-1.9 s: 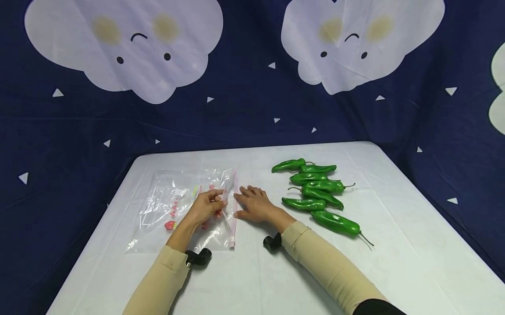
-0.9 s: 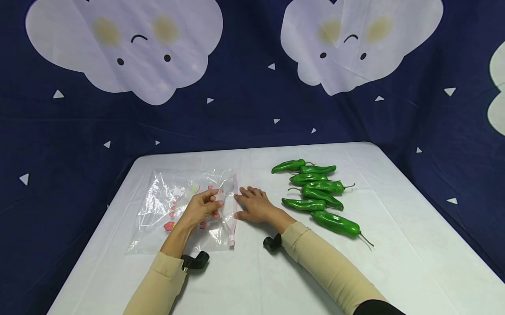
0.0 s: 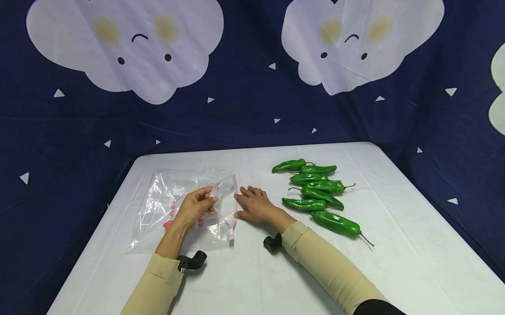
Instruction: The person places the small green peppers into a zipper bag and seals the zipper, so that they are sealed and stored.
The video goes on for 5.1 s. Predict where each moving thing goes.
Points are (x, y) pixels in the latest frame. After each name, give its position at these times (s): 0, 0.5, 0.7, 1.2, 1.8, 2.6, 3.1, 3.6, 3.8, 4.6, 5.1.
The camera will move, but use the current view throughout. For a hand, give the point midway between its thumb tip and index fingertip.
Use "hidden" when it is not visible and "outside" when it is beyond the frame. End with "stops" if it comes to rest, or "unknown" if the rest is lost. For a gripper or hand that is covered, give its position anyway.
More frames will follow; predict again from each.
left hand: (216, 194) (214, 192) (213, 191) (210, 191) (207, 190) (210, 190) (214, 190) (215, 189) (215, 188) (213, 186) (213, 183)

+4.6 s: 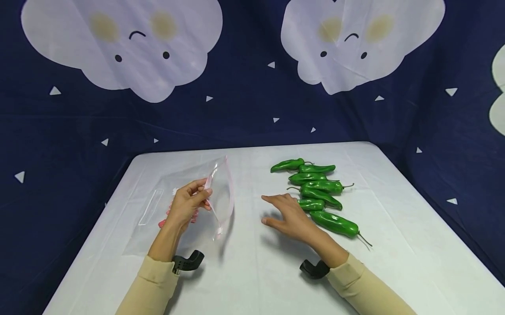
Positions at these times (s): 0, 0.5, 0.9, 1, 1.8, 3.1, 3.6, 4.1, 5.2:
large green pepper: (335, 223) (335, 223) (335, 223) (335, 223) (335, 223) (335, 226) (332, 224) (322, 216) (285, 201)
right hand: (262, 209) (287, 210) (315, 215) (318, 216) (336, 220) (347, 229) (346, 226) (336, 218) (300, 201)

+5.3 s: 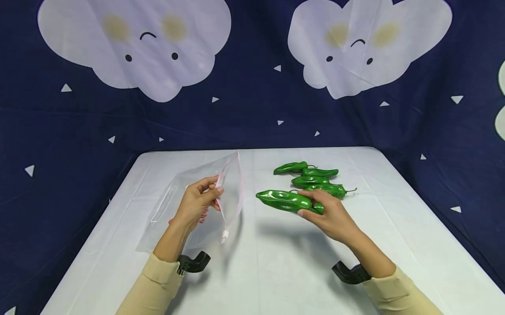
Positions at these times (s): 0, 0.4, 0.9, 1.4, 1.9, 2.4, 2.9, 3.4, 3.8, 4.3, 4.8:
large green pepper: (285, 200) (266, 195) (254, 194) (246, 193) (240, 195) (236, 194) (234, 195) (231, 198) (217, 204) (214, 209) (214, 210)
right hand: (299, 203) (279, 197) (266, 194) (257, 192) (251, 192) (242, 191) (237, 193) (233, 195) (244, 192) (264, 193) (285, 197)

